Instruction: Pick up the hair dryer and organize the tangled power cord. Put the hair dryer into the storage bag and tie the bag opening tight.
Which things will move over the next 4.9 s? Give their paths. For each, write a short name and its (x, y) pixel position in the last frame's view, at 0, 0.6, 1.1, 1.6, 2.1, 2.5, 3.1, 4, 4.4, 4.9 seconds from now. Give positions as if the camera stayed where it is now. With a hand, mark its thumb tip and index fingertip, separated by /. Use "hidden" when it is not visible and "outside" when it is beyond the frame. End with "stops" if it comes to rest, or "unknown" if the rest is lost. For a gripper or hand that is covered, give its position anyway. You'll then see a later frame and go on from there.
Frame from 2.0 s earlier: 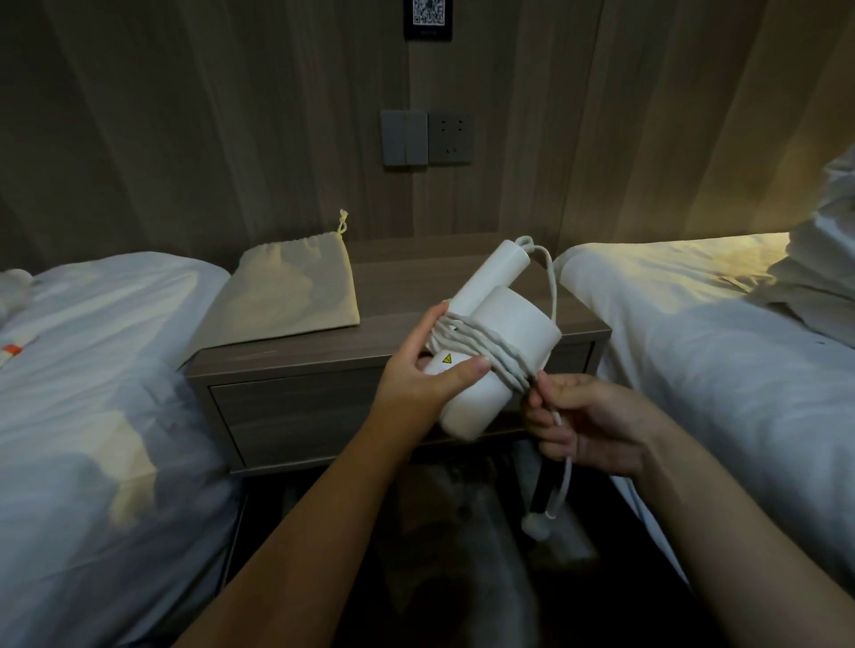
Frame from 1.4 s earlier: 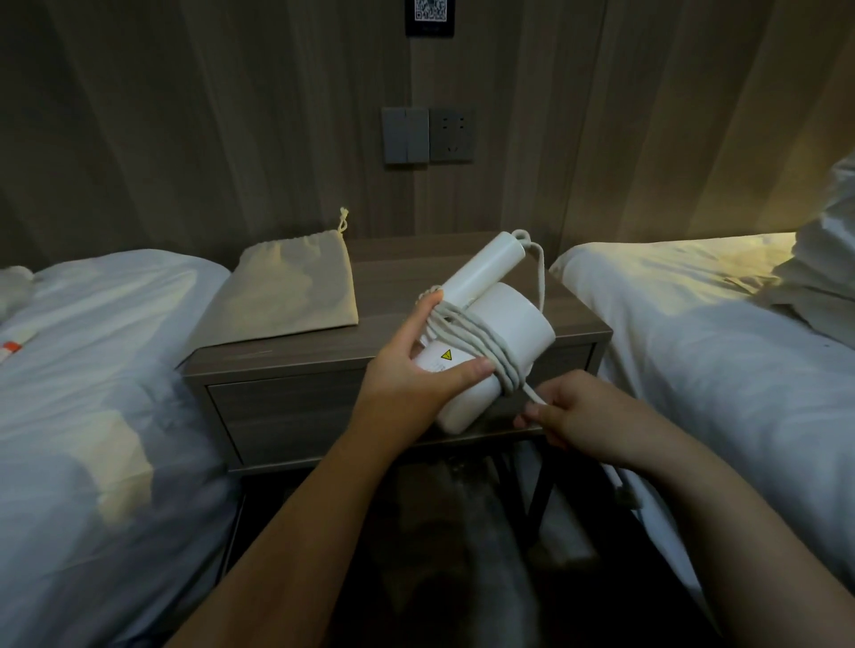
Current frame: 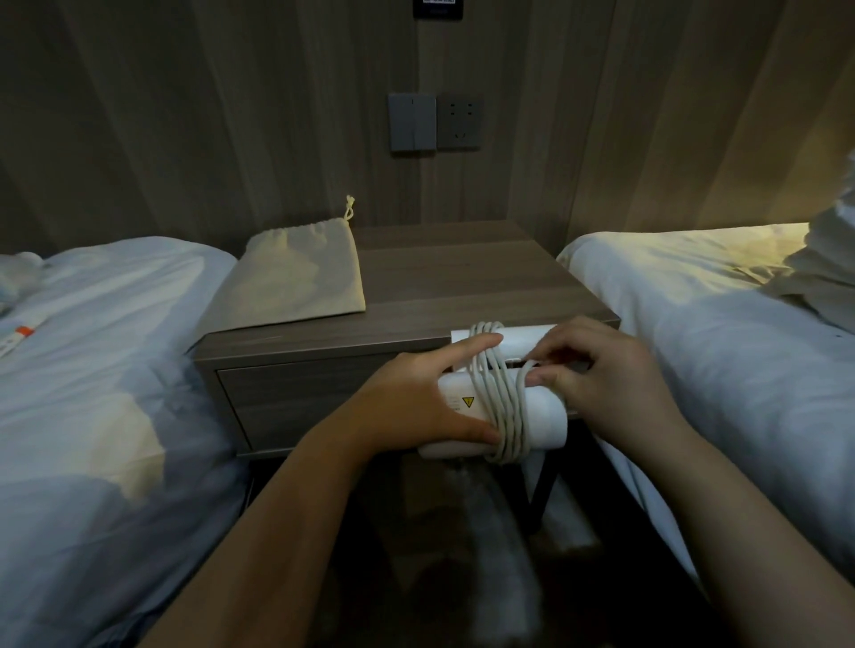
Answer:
white hair dryer with cord: (505, 390) (500, 379) (513, 392) (529, 417) (512, 355) (474, 289) (464, 227) (517, 218) (516, 228) (477, 257)
beige drawstring storage bag: (291, 277) (291, 277) (291, 277) (291, 277) (291, 277) (291, 277) (285, 271) (386, 277) (378, 248) (341, 222)
left hand: (499, 433)/(509, 326) (495, 414)/(497, 311) (513, 447)/(519, 329) (503, 471)/(532, 334) (509, 355)/(469, 325) (468, 280)/(439, 281) (369, 256)/(345, 250) (346, 272)/(349, 278) (433, 289)/(415, 311) (418, 213)/(414, 234)
right hand: (522, 378)/(530, 361) (517, 451)/(493, 340) (524, 425)/(526, 338) (534, 439)/(534, 371) (536, 356)/(547, 363) (500, 284)/(508, 307) (477, 224)/(476, 255) (538, 207)/(511, 259) (533, 217)/(524, 257) (497, 240)/(507, 287)

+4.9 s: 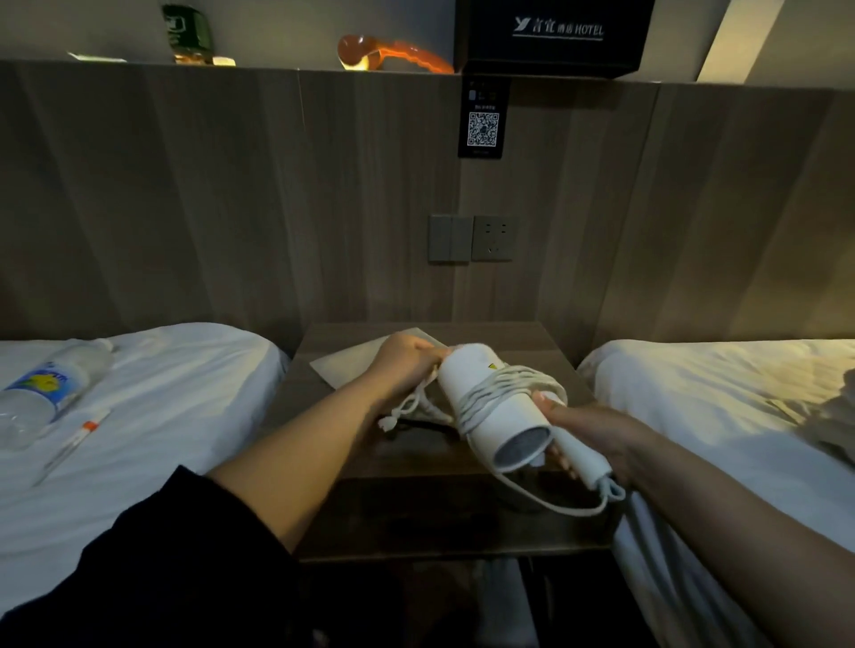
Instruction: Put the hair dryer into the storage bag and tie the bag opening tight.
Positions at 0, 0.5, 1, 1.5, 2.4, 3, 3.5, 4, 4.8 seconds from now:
white hair dryer with cord: (505, 406) (490, 423) (512, 420) (514, 425) (503, 422) (491, 416) (505, 417) (508, 414) (466, 399)
beige drawstring storage bag: (381, 367) (394, 369) (444, 366) (438, 376) (441, 376) (439, 372) (432, 375) (453, 376) (457, 372)
left hand: (451, 354)/(446, 374) (488, 348)/(486, 358) (472, 384)/(475, 377) (464, 444)/(456, 442) (497, 381)/(515, 367) (478, 389)/(501, 369) (522, 436)/(502, 362) (525, 430)/(498, 355) (407, 406)/(402, 382)
right hand: (525, 396)/(533, 436) (506, 399)/(523, 423) (510, 394)/(531, 416) (518, 394)/(535, 421) (526, 424)/(525, 425) (502, 402)/(509, 414) (530, 422)/(531, 399) (529, 424)/(528, 433) (487, 420)/(500, 375)

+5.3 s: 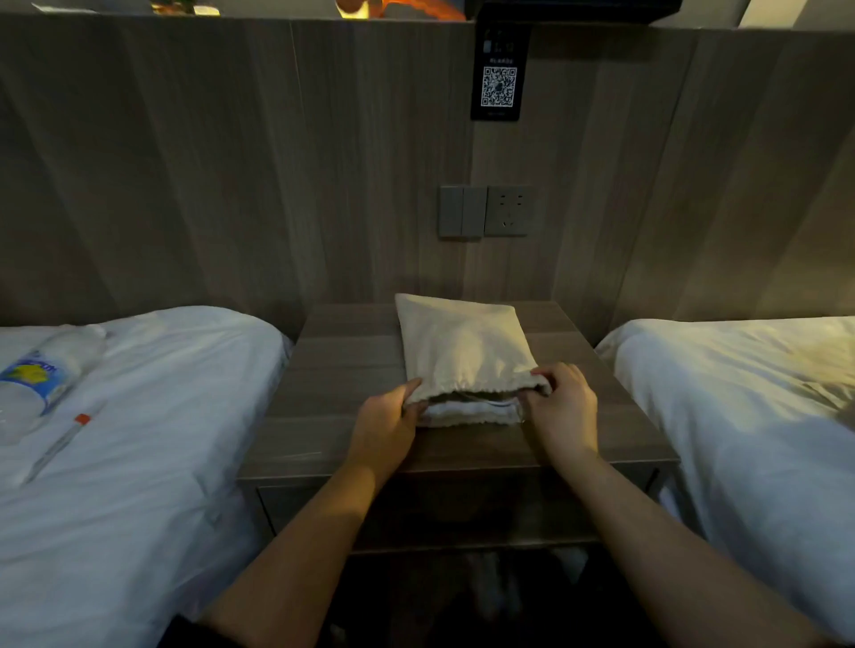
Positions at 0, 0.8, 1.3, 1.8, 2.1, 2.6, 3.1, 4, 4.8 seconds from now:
white hair dryer with cord: (470, 398) (487, 343) hidden hidden hidden hidden hidden hidden hidden
beige drawstring storage bag: (465, 355) (487, 352) (508, 291) (523, 318) (525, 321) (519, 344) (536, 356) (510, 320) (540, 318)
left hand: (421, 394)/(418, 373) (424, 308)/(404, 336) (423, 147)/(423, 182) (420, 157)/(427, 184) (355, 180)/(369, 183) (394, 205)/(394, 214) (561, 284)/(574, 231) (498, 230)/(494, 204) (471, 199)/(476, 219)
right hand: (524, 390)/(528, 376) (574, 322)/(578, 352) (625, 156)/(620, 193) (624, 160)/(622, 188) (708, 175)/(699, 172) (679, 174)/(645, 178) (645, 180)/(629, 186) (566, 180)/(565, 183) (640, 210)/(646, 236)

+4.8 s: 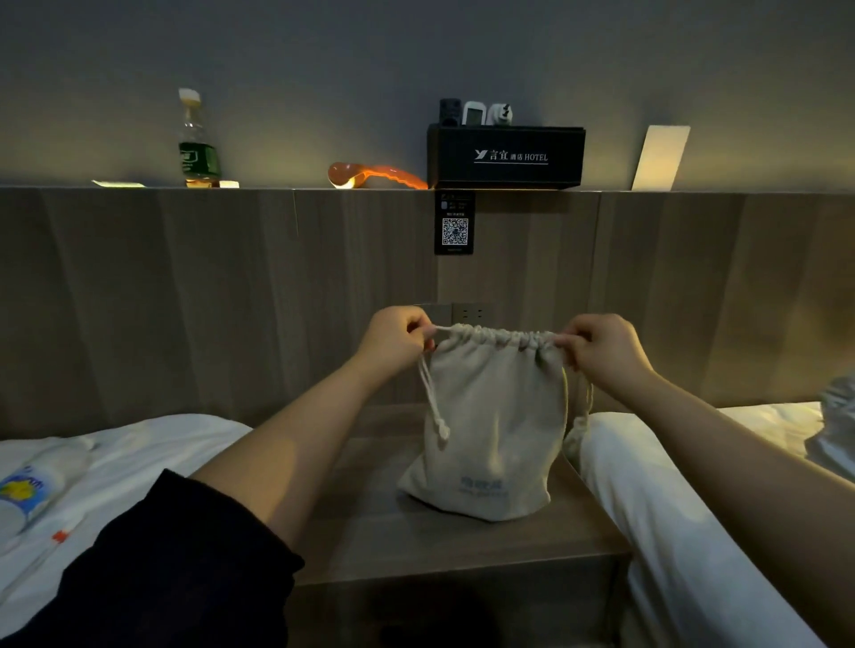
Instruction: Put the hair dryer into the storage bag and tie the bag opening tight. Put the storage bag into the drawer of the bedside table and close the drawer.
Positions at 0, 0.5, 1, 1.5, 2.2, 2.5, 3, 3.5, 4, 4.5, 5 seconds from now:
beige drawstring storage bag: (490, 422) (496, 440) (496, 434) (494, 415) (484, 476) (485, 477) (522, 528) outside outside (546, 643) (485, 560)
wooden bedside table drawer: (444, 611) (444, 611) (444, 611) (444, 611) (444, 611) (444, 611) (444, 611) (444, 611) outside outside outside
left hand: (429, 327)/(432, 343) (424, 353)/(427, 371) (480, 386)/(469, 364) (468, 361)/(475, 352) (467, 424)/(454, 430) (464, 428)/(460, 442) (483, 454)/(494, 461) (469, 587)/(454, 605) outside/(438, 631) (425, 561)/(434, 604) (373, 552)/(414, 567)
right hand: (559, 333)/(565, 354) (534, 377)/(542, 366) (541, 355)/(522, 360) (523, 318)/(505, 331) (507, 496)/(485, 406) (504, 489)/(490, 408) (548, 479)/(555, 479) (593, 574)/(621, 583) (592, 606)/(596, 587) (577, 557)/(586, 566) (535, 508)/(542, 524)

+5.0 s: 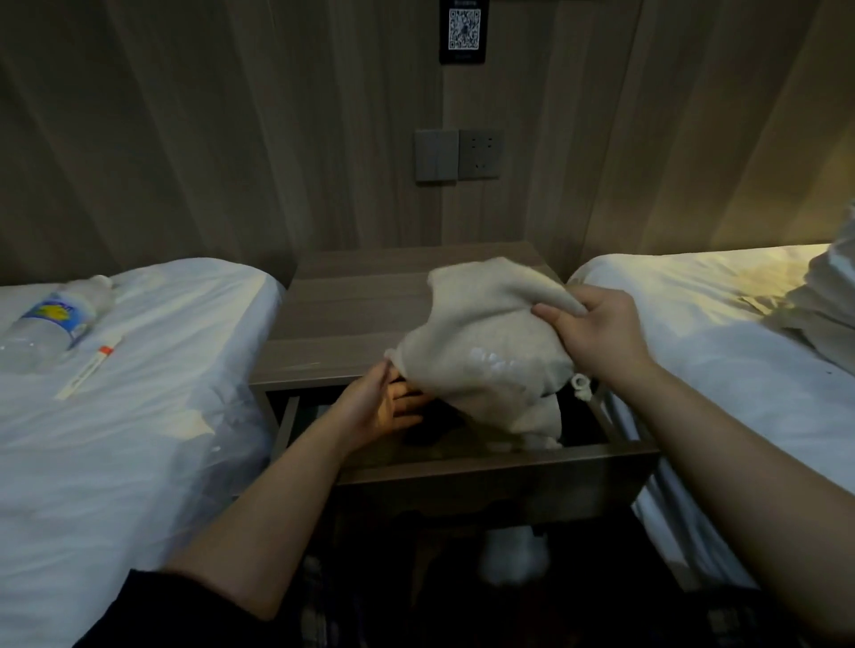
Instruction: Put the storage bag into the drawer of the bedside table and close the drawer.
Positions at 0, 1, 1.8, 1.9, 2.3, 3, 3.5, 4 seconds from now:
beige drawstring storage bag: (488, 347) (464, 399) (466, 421) (466, 422) (470, 420) (482, 405) hidden hidden
wooden bedside table drawer: (454, 494) (454, 494) (454, 494) (454, 494) (454, 494) (436, 478) (436, 417) (435, 407)
left hand: (387, 351)/(423, 366) (442, 449)/(439, 389) (438, 413)/(437, 429) (432, 411)/(431, 425) (432, 407)/(420, 405) (467, 445)/(458, 437) (448, 394)/(453, 328) (448, 383)/(445, 329)
right hand: (538, 301)/(543, 314) (496, 368)/(499, 357) (500, 409)/(523, 392) (499, 410)/(517, 392) (505, 422)/(507, 399) (502, 452)/(508, 441) (491, 400)/(487, 332) (490, 398)/(486, 339)

